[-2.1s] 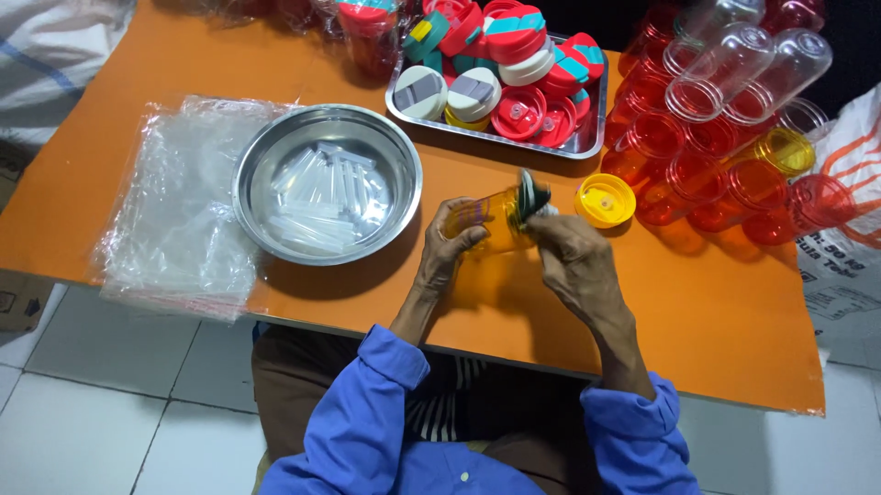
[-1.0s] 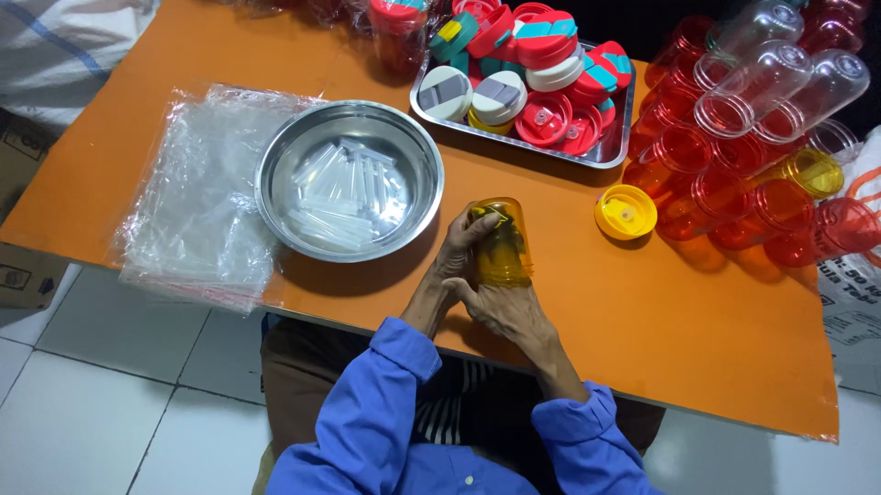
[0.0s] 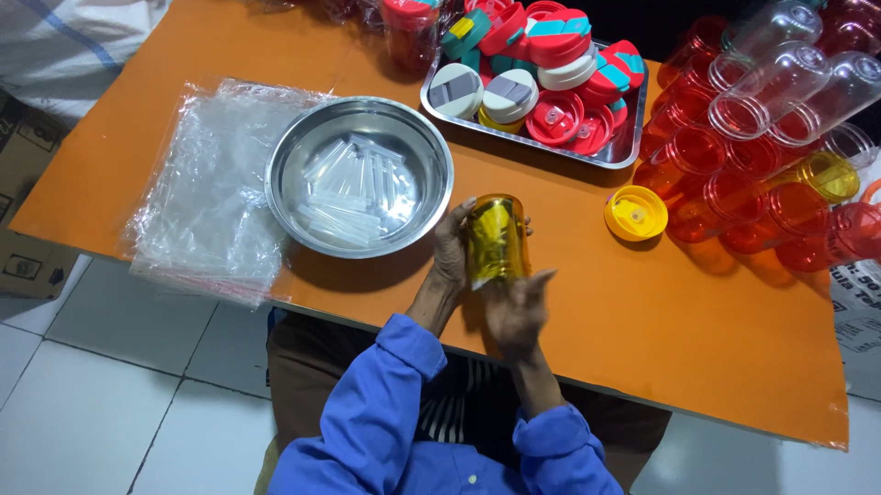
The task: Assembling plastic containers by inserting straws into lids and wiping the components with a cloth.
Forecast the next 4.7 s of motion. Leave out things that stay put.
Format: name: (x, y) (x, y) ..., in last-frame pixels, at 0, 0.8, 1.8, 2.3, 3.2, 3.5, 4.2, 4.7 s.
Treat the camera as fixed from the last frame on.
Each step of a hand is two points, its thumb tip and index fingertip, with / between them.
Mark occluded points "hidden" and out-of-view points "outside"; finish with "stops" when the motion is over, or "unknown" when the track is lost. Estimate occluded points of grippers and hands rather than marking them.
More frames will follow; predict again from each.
transparent amber plastic cup: (496, 239) (500, 244) (500, 244) (515, 241) (514, 242) (506, 238) (502, 240) (499, 237)
green and white patterned cloth: (491, 243) (501, 239) (498, 244) (511, 241) (504, 248) (504, 233) (502, 237) (492, 243)
left hand: (487, 199)/(507, 195) (490, 205)/(505, 207) (498, 204)/(512, 214) (502, 218)/(512, 212) (494, 207)/(509, 208) (498, 213)/(514, 208) (488, 220)/(508, 211) (478, 210)/(497, 205)
right hand: (552, 263)/(502, 225) (446, 287)/(473, 234) (482, 280)/(479, 229) (495, 311)/(472, 260) (589, 258)/(526, 230) (479, 281)/(473, 256) (540, 253)/(497, 227) (459, 260)/(463, 246)

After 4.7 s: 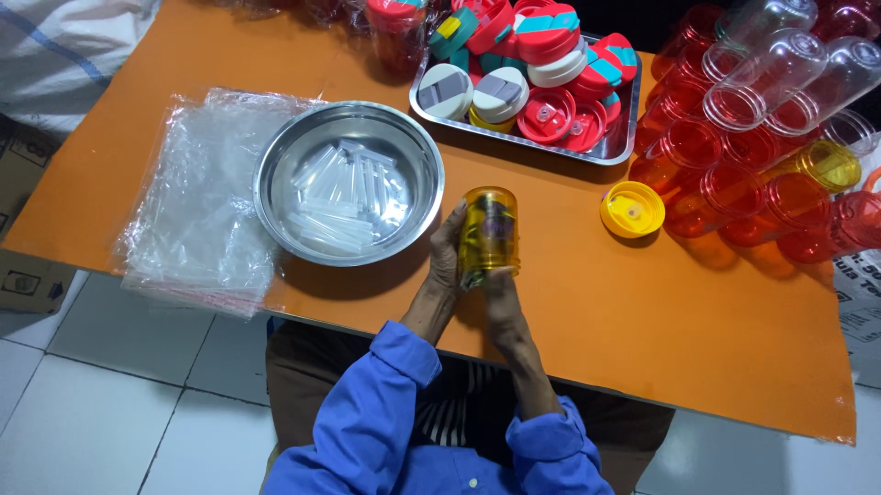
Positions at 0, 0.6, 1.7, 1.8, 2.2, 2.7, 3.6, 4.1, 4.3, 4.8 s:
green and white patterned cloth: (483, 239) (494, 230) (567, 234) (518, 208) (500, 182) (509, 196) (505, 163) (511, 172) (499, 175) (497, 175)
left hand: (468, 207)/(487, 200) (487, 201)/(502, 196) (469, 201)/(497, 199) (470, 199)/(495, 195) (490, 200)/(514, 193) (471, 198)/(502, 200) (503, 217)/(514, 203) (497, 206)/(506, 197) (477, 205)/(494, 193) (502, 203)/(509, 201)
right hand: (450, 257)/(455, 242) (431, 262)/(449, 220) (575, 268)/(574, 233) (496, 275)/(478, 246) (508, 193)/(508, 166) (483, 250)/(477, 225) (510, 203)/(508, 180) (523, 206)/(524, 183) (492, 222)/(494, 202) (533, 183)/(523, 181)

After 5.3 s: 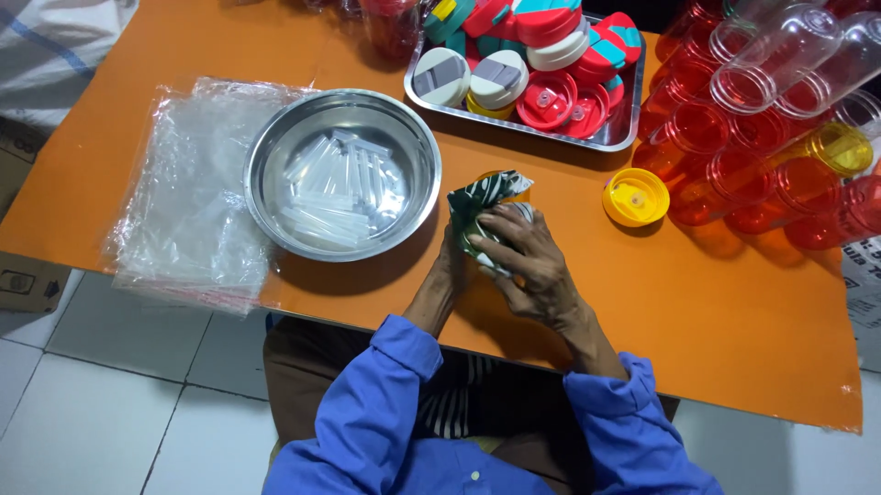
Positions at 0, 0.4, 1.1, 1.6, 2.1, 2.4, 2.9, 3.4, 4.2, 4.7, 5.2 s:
transparent amber plastic cup: (493, 217) (498, 230) (493, 212) (505, 228) (504, 226) (491, 215) (495, 221) (488, 213) (498, 210) (507, 210) (522, 217)
green and white patterned cloth: (487, 206) (486, 179) (536, 169) (502, 159) (495, 166) (512, 182) (499, 204) (533, 216) (608, 263) (697, 296) (697, 296)
left hand: (493, 204)/(510, 200) (489, 202)/(507, 187) (475, 195)/(485, 181) (493, 203)/(502, 184) (507, 199)/(507, 177) (480, 189)/(484, 173) (492, 192)/(498, 180) (463, 179)/(469, 176) (476, 190)/(477, 181) (480, 196)/(497, 192) (488, 195)/(507, 188)
right hand: (479, 265)/(472, 239) (503, 177)/(495, 168) (539, 226)/(536, 192) (533, 179)/(519, 160) (542, 173)/(530, 195) (522, 219)/(498, 228) (535, 239)/(526, 209) (528, 251)/(513, 269) (637, 300)/(630, 289) (668, 278)/(727, 253) (504, 245)/(564, 182)

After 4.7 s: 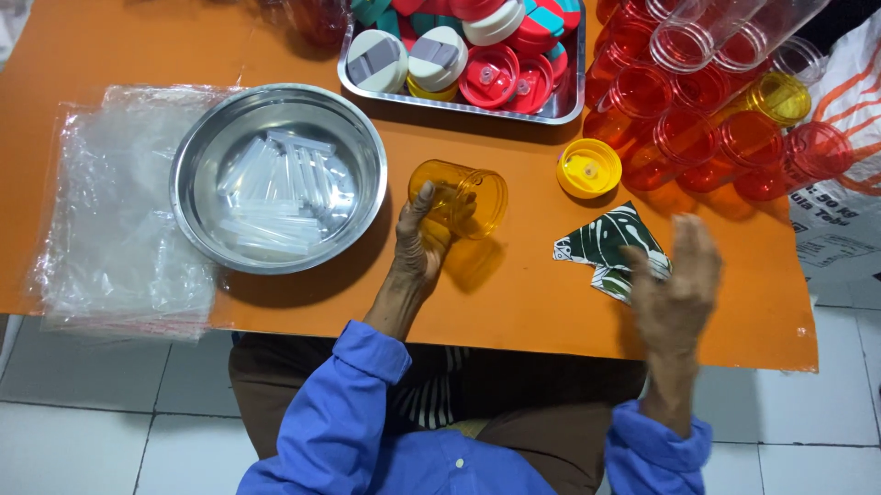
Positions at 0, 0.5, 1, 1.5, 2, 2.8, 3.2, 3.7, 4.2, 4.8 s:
transparent amber plastic cup: (458, 198) (465, 207) (512, 213) (523, 207) (529, 210) (533, 209) (534, 205) (538, 208) (544, 209) (549, 208)
left hand: (428, 187)/(446, 180) (438, 185)/(457, 174) (524, 251)/(489, 171) (527, 233)/(498, 173) (521, 229)/(499, 167) (525, 228)/(498, 164) (520, 235)/(498, 174) (527, 242)/(509, 182) (526, 245)/(502, 175) (535, 233)/(513, 174)
right hand: (624, 249)/(678, 217) (458, 236)/(511, 164) (499, 216)/(549, 161) (539, 222)/(554, 178) (524, 272)/(513, 266) (516, 296)/(513, 308) (590, 201)/(618, 176) (582, 192)/(583, 193) (576, 202)/(590, 183) (579, 200)/(582, 196)

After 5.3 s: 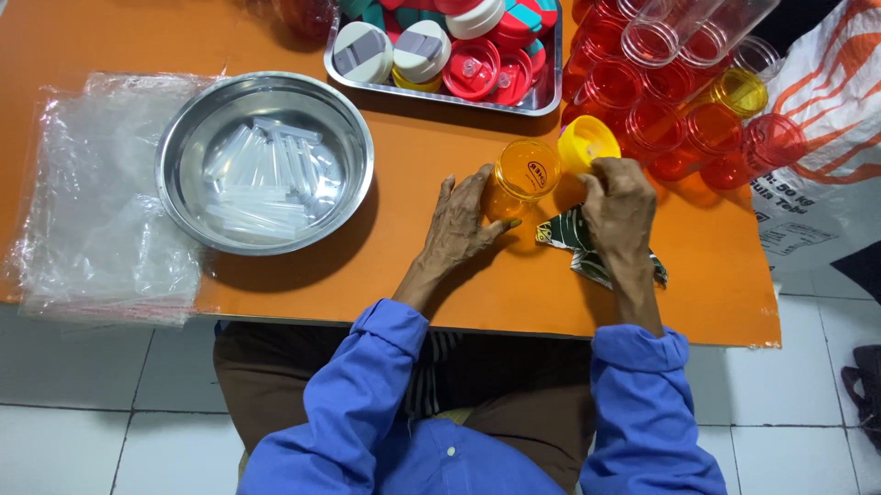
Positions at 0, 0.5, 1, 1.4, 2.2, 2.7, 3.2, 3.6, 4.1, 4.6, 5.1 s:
transparent amber plastic cup: (520, 180) (484, 153) stops
green and white patterned cloth: (592, 245) (592, 245) (592, 245) (592, 245) (592, 245) (565, 255) (371, 190) (359, 199) (350, 202) (363, 206) (402, 209)
yellow lid with purple tab: (589, 148) (571, 123) (434, 208) (419, 198) (418, 197) (417, 196) (421, 205) (431, 196) (425, 200) (428, 199) (426, 207)
left hand: (512, 222)/(492, 162) (462, 189)/(452, 153) (399, 185)/(438, 180) (379, 181)/(427, 186) (380, 178)/(416, 184) (379, 174)/(417, 179) (390, 175)/(430, 176) (412, 179)/(444, 180) (436, 197)/(426, 169) (401, 190)/(433, 188) (393, 179)/(434, 188)
right hand: (587, 171)/(592, 166) (569, 165)/(571, 158) (457, 238)/(442, 236) (483, 216)/(568, 172) (527, 183)/(623, 147) (575, 262)/(568, 237) (446, 208)/(442, 194) (415, 210)/(413, 201) (399, 227)/(420, 192) (424, 214)/(414, 206) (468, 211)/(454, 206)

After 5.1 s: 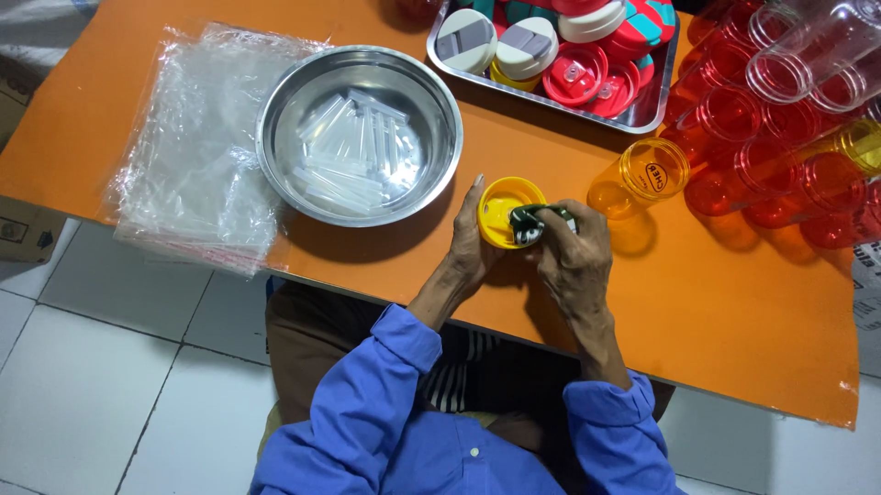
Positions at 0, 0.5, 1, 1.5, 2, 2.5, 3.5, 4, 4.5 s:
green and white patterned cloth: (537, 223) (524, 200) (498, 253) (520, 209) (509, 229) (533, 201) (524, 209) (516, 198) (516, 198)
yellow lid with purple tab: (512, 213) (512, 218) (512, 197) (509, 200) (506, 203) (502, 218) (499, 199) (496, 196) (496, 206)
left hand: (481, 178)/(520, 194) (490, 177)/(526, 181) (502, 191)/(515, 165) (507, 199)/(528, 187) (506, 202)/(505, 190) (469, 177)/(524, 193) (479, 178)/(512, 190) (499, 187)/(497, 195) (492, 178)/(515, 195)
right hand: (550, 224)/(537, 217) (541, 216)/(524, 195) (502, 229)/(509, 237) (541, 205)/(536, 190) (533, 241)/(536, 208) (552, 184)/(537, 213) (513, 230)/(518, 208) (521, 198)/(515, 173) (515, 200)/(517, 170)

